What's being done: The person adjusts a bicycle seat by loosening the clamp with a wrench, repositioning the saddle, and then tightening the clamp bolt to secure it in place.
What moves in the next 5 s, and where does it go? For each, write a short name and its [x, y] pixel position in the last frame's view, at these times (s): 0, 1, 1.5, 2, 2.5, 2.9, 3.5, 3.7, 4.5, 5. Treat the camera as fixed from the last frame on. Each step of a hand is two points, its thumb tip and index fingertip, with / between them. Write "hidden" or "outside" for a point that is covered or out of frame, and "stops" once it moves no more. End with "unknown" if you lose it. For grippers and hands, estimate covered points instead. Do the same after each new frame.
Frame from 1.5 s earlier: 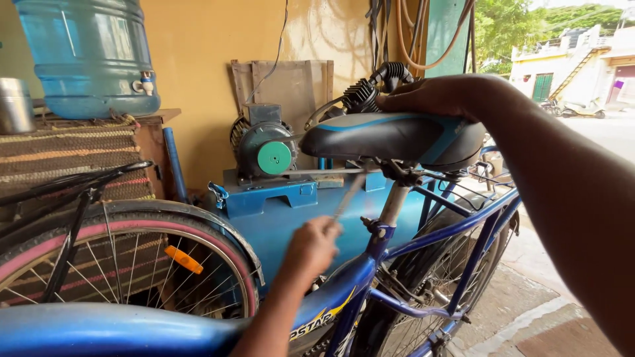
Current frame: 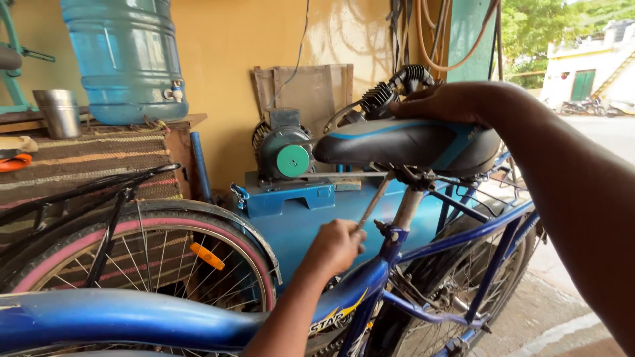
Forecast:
metal wrench: [369, 209] [348, 172] [347, 182] [371, 211] [345, 186] [346, 176] [361, 207] [368, 207] [340, 172] [356, 201]
left hand: [358, 230]/[358, 236] [324, 183]/[315, 169] [328, 194]/[326, 188] [361, 234]/[365, 238] [327, 196]/[323, 203] [331, 184]/[327, 177] [347, 225]/[347, 228] [357, 232]/[356, 239] [323, 170]/[321, 161] [339, 216]/[339, 219]
right hand: [390, 110]/[399, 97] [390, 111]/[400, 102] [391, 112]/[401, 102] [391, 111]/[400, 100] [421, 103]/[424, 104] [438, 157]/[451, 107] stops

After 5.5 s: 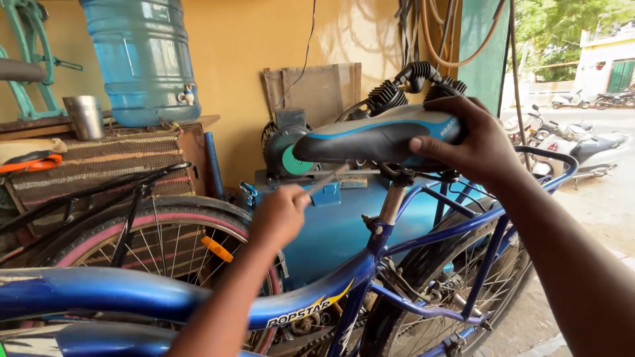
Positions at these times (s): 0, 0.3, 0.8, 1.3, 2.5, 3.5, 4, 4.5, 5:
metal wrench: [316, 187] [321, 170] [335, 172] [331, 167] [330, 173] [329, 190] [332, 168] [337, 189] [331, 191]
left hand: [310, 196]/[307, 199] [307, 173]/[304, 171] [316, 178]/[314, 176] [315, 172]/[309, 158] [311, 182]/[301, 183] [314, 206]/[310, 208] [319, 172]/[308, 164] [324, 200]/[318, 204] [319, 208]/[316, 213]

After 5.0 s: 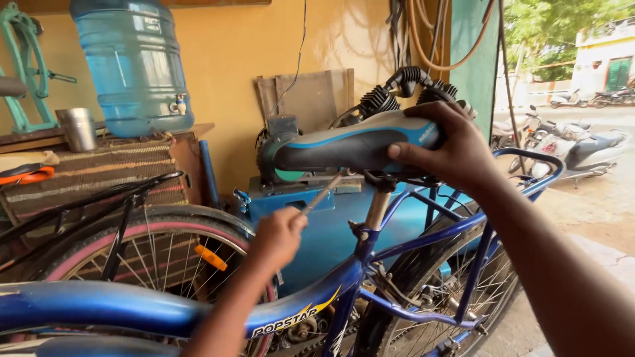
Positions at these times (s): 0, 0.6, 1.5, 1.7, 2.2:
metal wrench: [317, 199] [310, 175] [325, 204] [309, 187] [314, 176]
left hand: [305, 216]/[303, 221] [287, 175]/[287, 168] [313, 221]/[313, 223] [291, 198]/[286, 198] [299, 177]/[281, 167]

